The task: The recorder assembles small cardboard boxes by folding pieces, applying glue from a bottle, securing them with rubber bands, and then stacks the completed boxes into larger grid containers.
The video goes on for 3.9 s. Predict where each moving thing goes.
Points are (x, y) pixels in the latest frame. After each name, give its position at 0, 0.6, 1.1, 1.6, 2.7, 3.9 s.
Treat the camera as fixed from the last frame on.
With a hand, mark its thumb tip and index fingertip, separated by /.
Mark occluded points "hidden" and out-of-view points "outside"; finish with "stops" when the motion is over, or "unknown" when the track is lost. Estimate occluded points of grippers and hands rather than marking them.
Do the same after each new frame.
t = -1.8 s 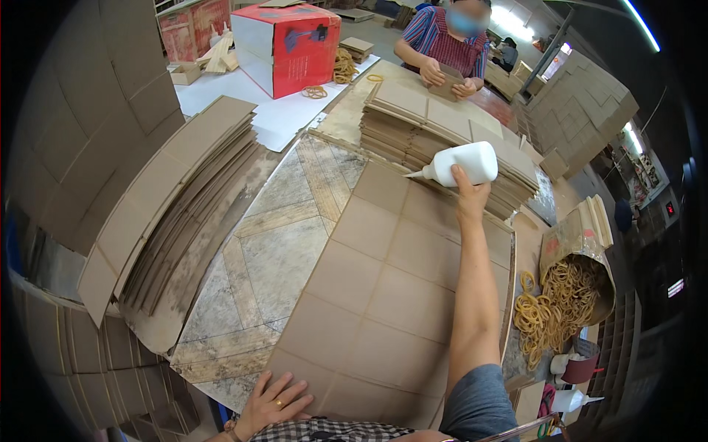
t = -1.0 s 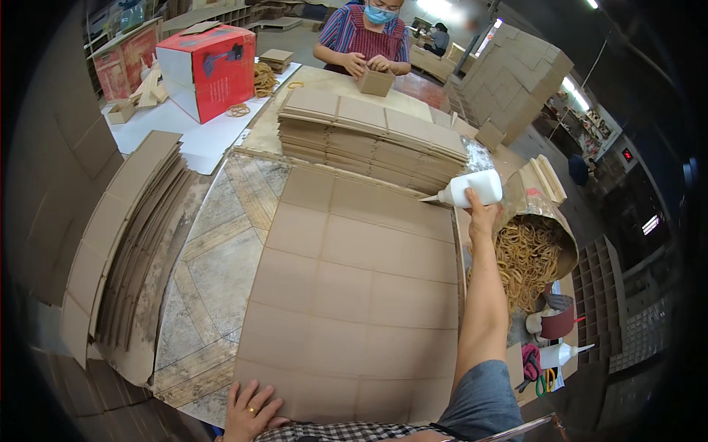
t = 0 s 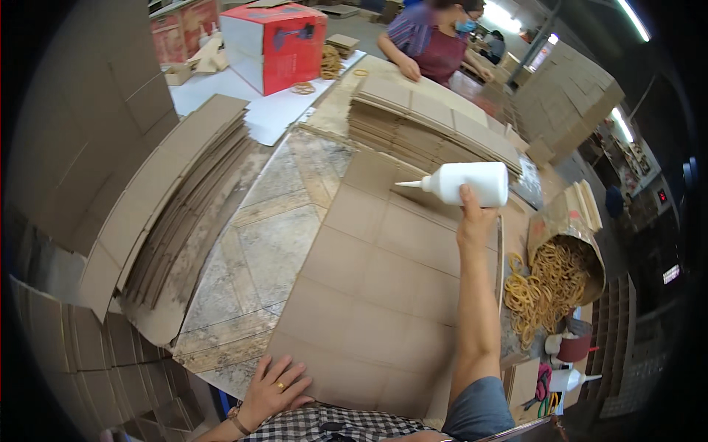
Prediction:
white glue bottle: (468, 185) (404, 166) (464, 190) (535, 232) (398, 200) (508, 245)
right hand: (463, 188)/(478, 176) (392, 175)/(408, 158) (457, 198)/(468, 183) (530, 236)/(537, 226) (388, 217)/(404, 187) (501, 257)/(516, 233)

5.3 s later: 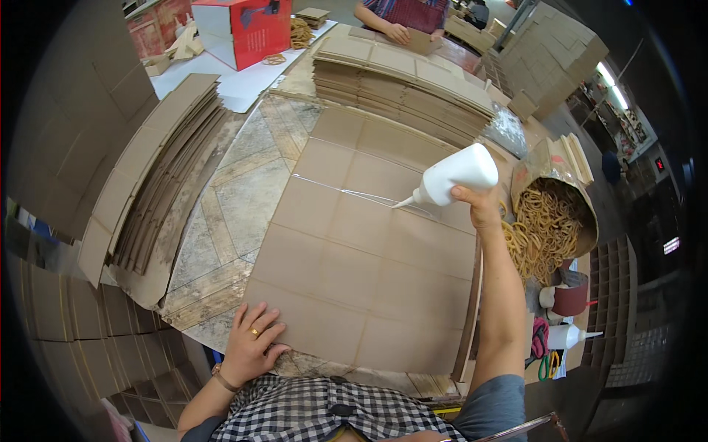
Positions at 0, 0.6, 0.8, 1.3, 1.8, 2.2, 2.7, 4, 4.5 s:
white glue bottle: (457, 175) (528, 214) (529, 214) (375, 200) (321, 192) (342, 195) (454, 225) (342, 258) (321, 260)
right hand: (451, 189)/(462, 164) (523, 224)/(530, 207) (524, 225)/(533, 207) (367, 225)/(386, 182) (310, 219)/(326, 177) (333, 223)/(347, 177) (447, 246)/(460, 207) (339, 287)/(355, 238) (313, 289)/(328, 242)

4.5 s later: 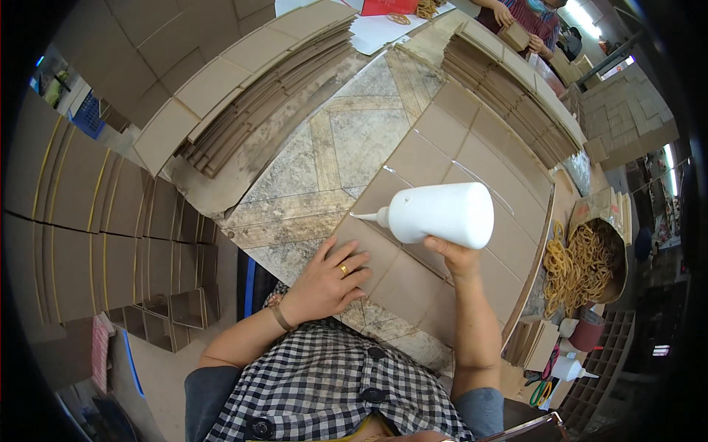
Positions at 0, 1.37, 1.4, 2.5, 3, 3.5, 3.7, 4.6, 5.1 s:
white glue bottle: (438, 215) (557, 328) (557, 329) (563, 185) (565, 196) (546, 280) (528, 322) (542, 374) (557, 181)
left hand: (362, 295)/(367, 275) (348, 286)/(356, 267) (348, 286)/(356, 267) (344, 302)/(347, 279) (346, 300)/(350, 279) (354, 292)/(362, 273) (354, 290)/(365, 271) (352, 289)/(364, 270) (352, 300)/(363, 282)
right hand: (423, 241)/(448, 201) (546, 345)/(566, 318) (546, 346)/(567, 319) (560, 173)/(573, 190) (559, 183)/(575, 197) (539, 272)/(555, 278) (518, 316)/(537, 320) (539, 376)/(552, 371) (555, 170)/(562, 179)

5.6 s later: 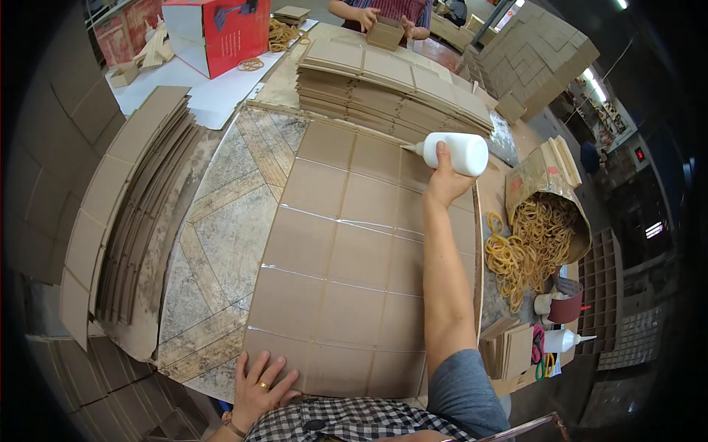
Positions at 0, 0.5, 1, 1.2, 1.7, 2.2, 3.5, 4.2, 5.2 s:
white glue bottle: (454, 154) (461, 198) (455, 332) (449, 378) (463, 421) (454, 205) (415, 156) (404, 317) (422, 407)
left hand: (296, 394)/(294, 376) (297, 390)/(295, 374) (296, 386)/(295, 369) (295, 385)/(295, 368) (295, 385)/(295, 367) (300, 390)/(298, 371) (302, 391)/(297, 374) (287, 383)/(291, 368) (287, 381)/(291, 365)
right hand: (442, 144)/(470, 149) (447, 192)/(475, 191) (436, 335)/(464, 320) (425, 385)/(453, 370) (451, 431)/(480, 408) (447, 199)/(463, 194) (399, 150)/(425, 148) (379, 322)/(413, 301) (410, 420)/(436, 389)

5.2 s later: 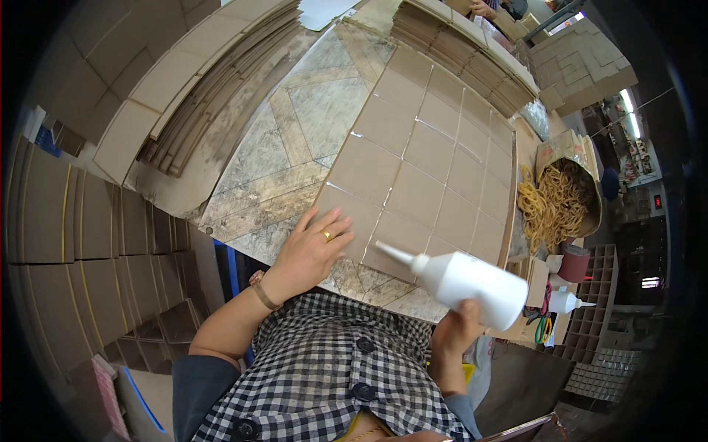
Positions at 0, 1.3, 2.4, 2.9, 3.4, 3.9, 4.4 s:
white glue bottle: (473, 288) (470, 192) (563, 219) (546, 156) (543, 148) (545, 180) (540, 230)
left hand: (341, 255)/(351, 236) (339, 258)/(348, 239) (330, 258)/(337, 240) (323, 265)/(331, 245) (323, 267)/(327, 247) (324, 259)/(333, 241) (324, 251)/(335, 235)
right hand: (464, 298)/(484, 275) (450, 193)/(474, 183) (566, 210)/(564, 217) (540, 146)/(553, 169) (534, 139)/(551, 158) (535, 171)/(552, 189) (529, 218)/(546, 234)

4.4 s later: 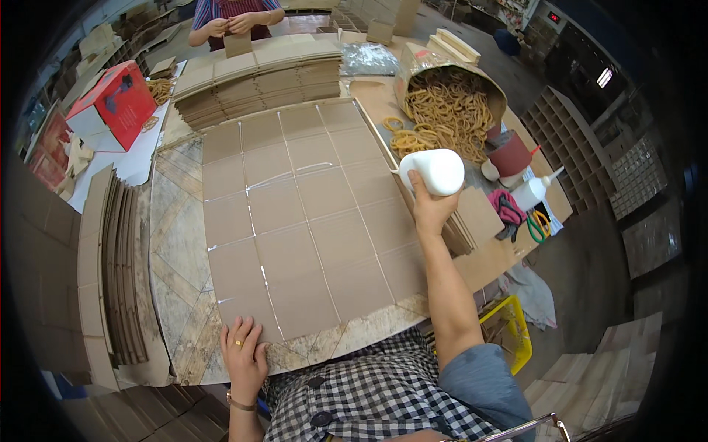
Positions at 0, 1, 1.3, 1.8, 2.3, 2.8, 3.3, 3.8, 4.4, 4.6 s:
white glue bottle: (430, 172) (486, 285) (493, 303) (555, 286) (534, 229) (541, 228) stops
creased cardboard strip: (331, 296) (331, 296) (331, 296) (331, 296) (331, 296) (331, 296) (331, 292) (332, 297) (331, 336) (333, 337)
small cardboard square: (478, 215) (478, 215) (478, 215) (478, 215) (478, 215) (478, 215) (478, 210) (354, 289) (276, 344) (281, 343)
right hand: (412, 171)/(448, 165) (466, 289)/(488, 273) (471, 309)/(495, 292) (564, 296)/(557, 277) (541, 238)/(532, 218) (505, 226)/(510, 209) (481, 222)/(490, 190) (404, 272)/(392, 268) (319, 336)/(306, 334) (328, 337)/(306, 335)

